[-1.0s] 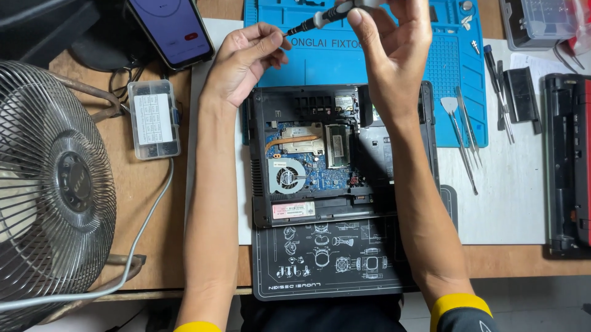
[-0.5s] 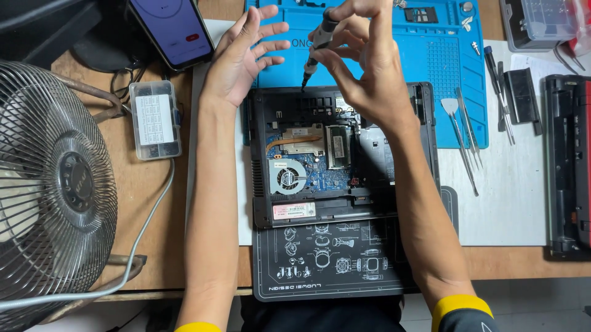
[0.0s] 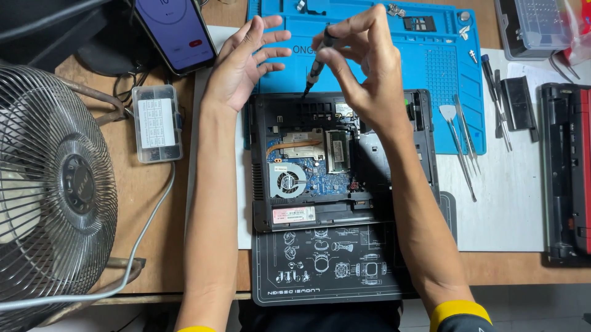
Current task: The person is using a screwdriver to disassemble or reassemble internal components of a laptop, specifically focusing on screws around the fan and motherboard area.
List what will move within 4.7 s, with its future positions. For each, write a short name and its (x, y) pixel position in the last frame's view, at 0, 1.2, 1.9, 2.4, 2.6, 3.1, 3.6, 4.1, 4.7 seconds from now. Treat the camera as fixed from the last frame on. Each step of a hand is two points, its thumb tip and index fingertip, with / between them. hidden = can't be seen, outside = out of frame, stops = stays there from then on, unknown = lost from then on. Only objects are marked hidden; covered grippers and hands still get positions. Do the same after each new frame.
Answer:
black and grey precision screwdriver: (319, 59) (315, 55) (317, 56) (308, 69) (293, 118) (403, 113) (358, 19) (353, 12) (338, 22)
left hand: (258, 25)/(280, 20) (248, 20)/(273, 21) (196, 5)/(217, 67) (175, 4)/(196, 68) (173, 9)/(195, 73) (174, 10)/(196, 75) (255, 21)/(257, 67) (280, 47)/(279, 47) (282, 44)/(285, 49)
right hand: (319, 52)/(338, 38) (314, 56)/(327, 32) (309, 59)/(338, 34) (309, 87)/(323, 61) (299, 122)/(293, 86) (422, 132)/(455, 86) (354, 26)/(372, 20) (363, 14)/(381, 6) (353, 18)/(368, 7)

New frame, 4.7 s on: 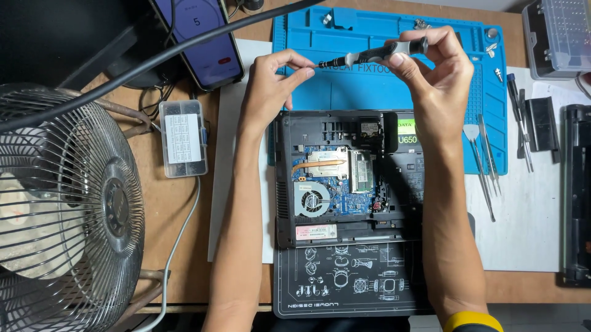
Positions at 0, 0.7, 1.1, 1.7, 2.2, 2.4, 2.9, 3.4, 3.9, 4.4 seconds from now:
black and grey precision screwdriver: (375, 55) (374, 54) (370, 61) (363, 65) (292, 95) (283, 91) (286, 90) stops
left hand: (312, 68)/(314, 72) (314, 76)/(318, 81) (317, 83)/(323, 85) (320, 76)/(325, 54) (287, 49)/(307, 50) (287, 48)/(305, 48) (292, 68)/(294, 86) (298, 68)/(281, 91) (299, 70)/(288, 93) (297, 74)/(284, 92)
right hand: (391, 53)/(407, 42) (387, 56)/(401, 34) (377, 64)/(389, 34) (368, 68)/(403, 53) (301, 101)/(309, 89) (292, 97)/(295, 82) (276, 98)/(296, 74) (274, 103)/(300, 82) (279, 97)/(303, 74) (276, 100)/(297, 76)

